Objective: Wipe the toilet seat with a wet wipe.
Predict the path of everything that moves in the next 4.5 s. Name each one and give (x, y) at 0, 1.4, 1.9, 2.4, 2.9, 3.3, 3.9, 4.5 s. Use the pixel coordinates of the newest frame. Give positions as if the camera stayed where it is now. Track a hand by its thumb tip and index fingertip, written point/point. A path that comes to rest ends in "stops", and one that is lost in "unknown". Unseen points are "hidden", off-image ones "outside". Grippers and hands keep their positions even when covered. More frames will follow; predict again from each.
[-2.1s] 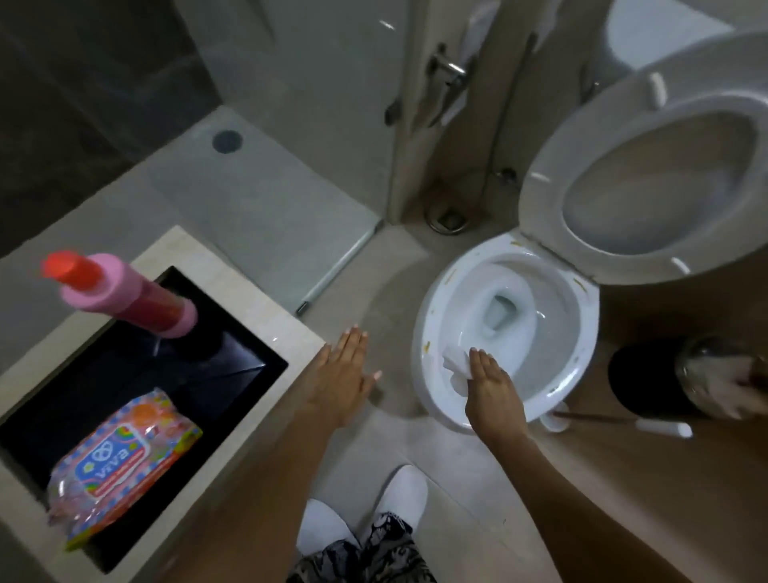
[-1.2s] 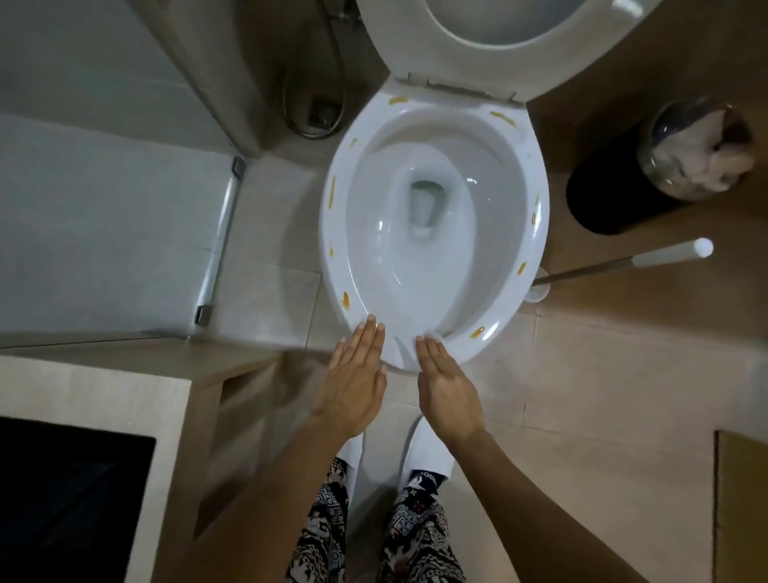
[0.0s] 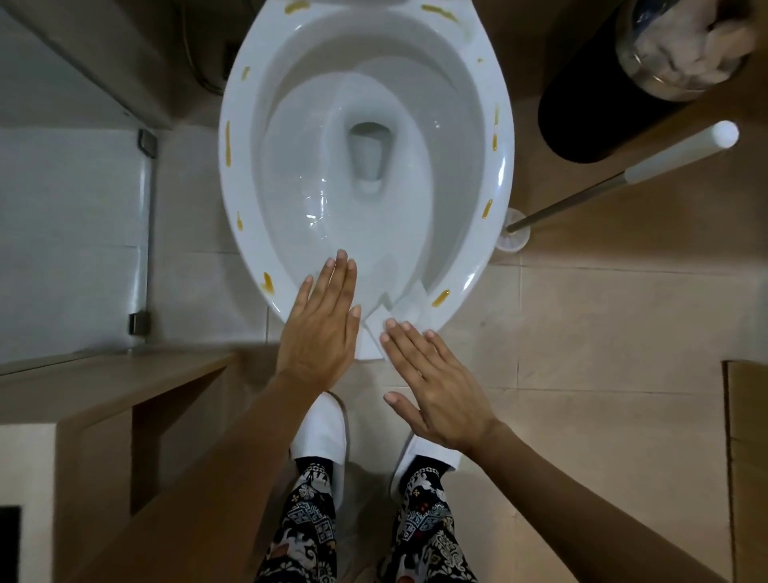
white wet wipe: (398, 320) (423, 316) (457, 280) (478, 247) (479, 237) (488, 223) (490, 219) (491, 216)
left hand: (353, 302)/(346, 262) (351, 309)/(346, 265) (355, 309)/(349, 266) (406, 327)/(423, 291) (403, 332)/(427, 300) stops
right hand: (385, 384)/(389, 329) (392, 368)/(403, 315) (442, 318)/(445, 279) (469, 285)/(471, 242) (461, 274)/(469, 235) (473, 255)/(477, 221) (465, 253)/(478, 217) (464, 252)/(478, 216)

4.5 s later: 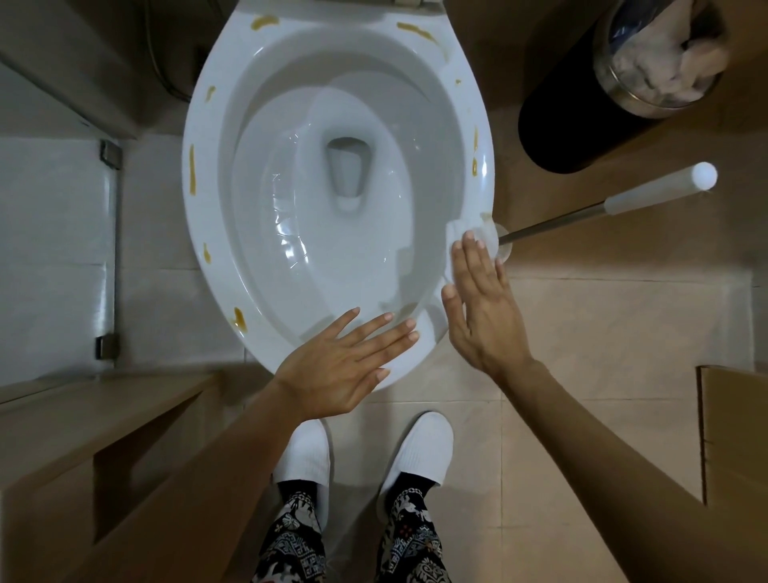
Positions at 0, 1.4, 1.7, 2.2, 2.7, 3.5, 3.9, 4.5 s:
white wet wipe: (472, 245) (479, 211) (478, 195) (479, 178) (478, 151) (461, 104) (460, 90) (448, 62)
left hand: (383, 366)/(408, 329) (388, 361)/(415, 323) (448, 300)/(458, 258) (451, 289)/(460, 253) (448, 292)/(462, 251) (448, 292)/(460, 252) (449, 293)/(461, 253) (452, 287)/(461, 252)
right hand: (445, 284)/(459, 243) (475, 237)/(467, 203) (475, 216)/(471, 176) (477, 203)/(472, 162) (475, 176)/(469, 138) (454, 130)/(456, 86) (455, 116)/(455, 73) (447, 86)/(448, 39)

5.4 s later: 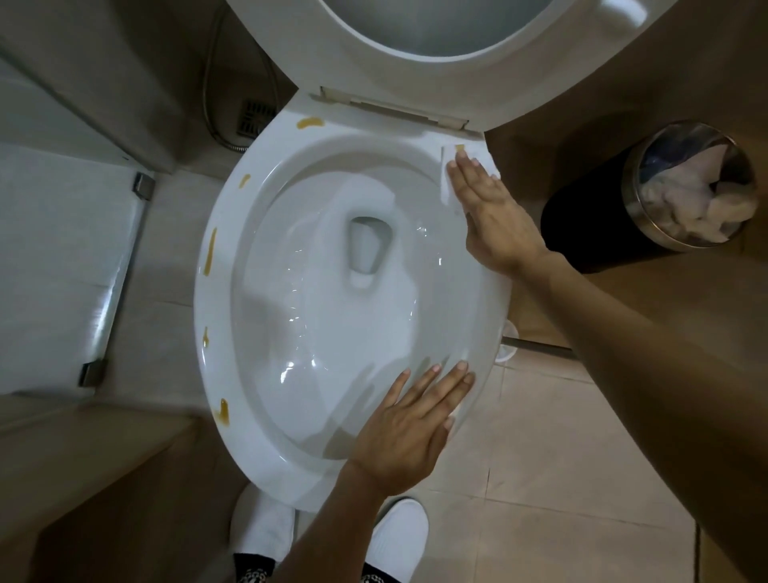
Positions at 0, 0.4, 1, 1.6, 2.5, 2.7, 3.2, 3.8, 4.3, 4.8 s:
white wet wipe: (463, 173) (441, 159) (386, 136) (461, 167) (438, 156) (466, 177) (481, 186) (496, 238) (466, 175) (421, 148)
right hand: (482, 211)/(456, 158) (470, 195)/(433, 138) (421, 170)/(370, 117) (454, 211)/(438, 164) (421, 212)/(421, 154) (439, 233)/(450, 179) (453, 212)/(475, 166) (484, 282)/(469, 258) (460, 224)/(438, 189) (433, 188)/(386, 158)

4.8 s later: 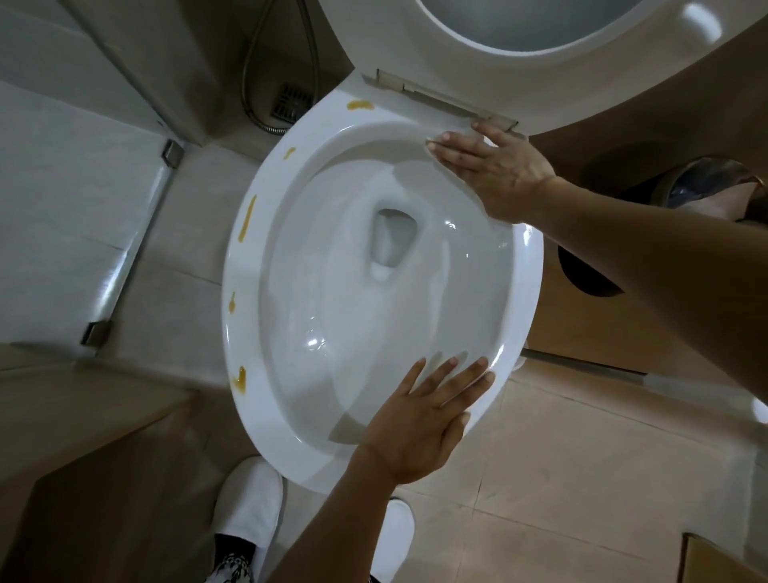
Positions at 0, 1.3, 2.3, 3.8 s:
white wet wipe: (466, 144) (506, 299) (516, 256) (484, 352)
left hand: (464, 410)/(486, 369) (369, 453)/(379, 403) (368, 448)/(371, 394) (368, 450)/(370, 393)
right hand: (471, 186)/(430, 150) (499, 343)/(487, 322) (502, 297)/(495, 279) (469, 394)/(453, 373)

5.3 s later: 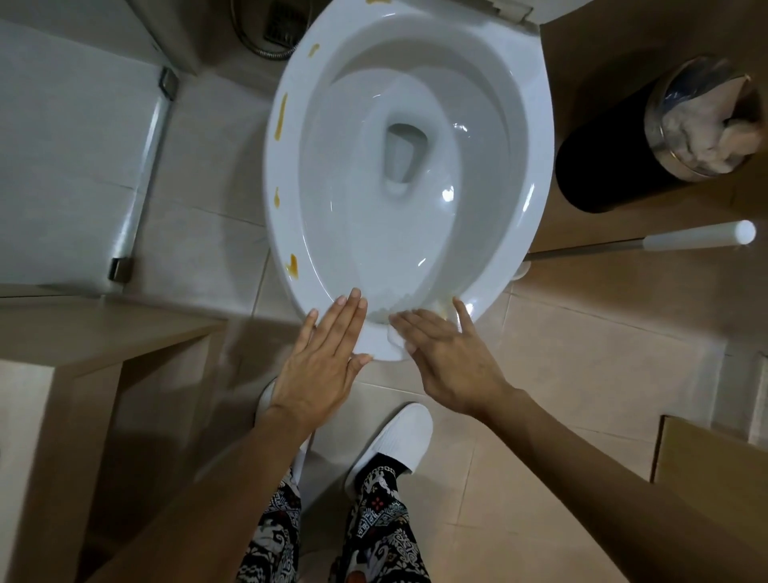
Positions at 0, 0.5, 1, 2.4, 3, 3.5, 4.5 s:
white wet wipe: (421, 326) (423, 336) (429, 334) (404, 340) (417, 329) (357, 314) (307, 281)
left hand: (367, 347)/(357, 299) (369, 348)/(357, 300) (367, 350)/(357, 301) (358, 347)/(352, 301) (423, 349)/(420, 309) (377, 332)/(370, 291) (324, 297)/(306, 256)
right hand: (411, 344)/(395, 318) (405, 378)/(401, 332) (411, 372)/(408, 325) (379, 371)/(388, 324) (486, 230)/(514, 203) (483, 227)/(519, 198) (484, 231)/(523, 198)

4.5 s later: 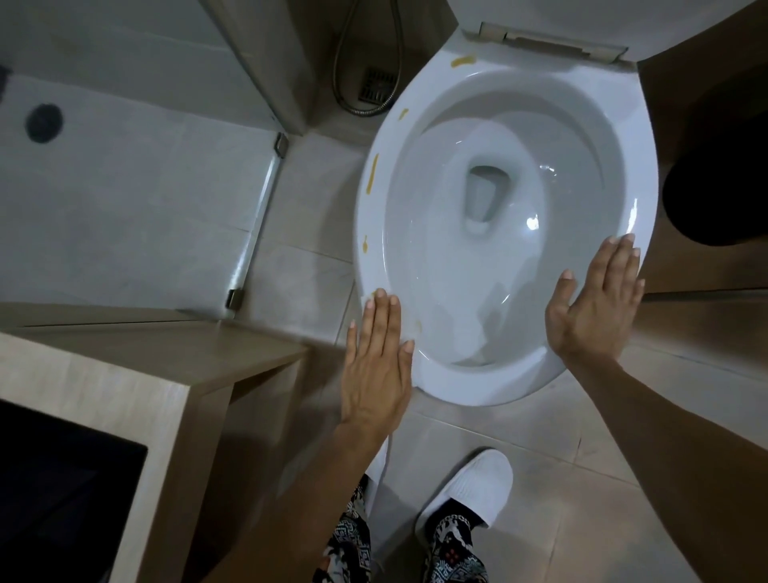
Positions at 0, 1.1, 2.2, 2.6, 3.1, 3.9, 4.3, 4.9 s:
white wet wipe: (389, 322) (374, 235) (380, 198) (384, 174) (391, 148) (414, 112) (421, 107) (451, 62)
left hand: (404, 338)/(389, 298) (388, 254)/(363, 220) (391, 219)/(374, 179) (393, 200)/(380, 159) (408, 172)/(401, 128) (412, 130)/(409, 88) (427, 129)/(420, 85) (469, 97)/(464, 54)

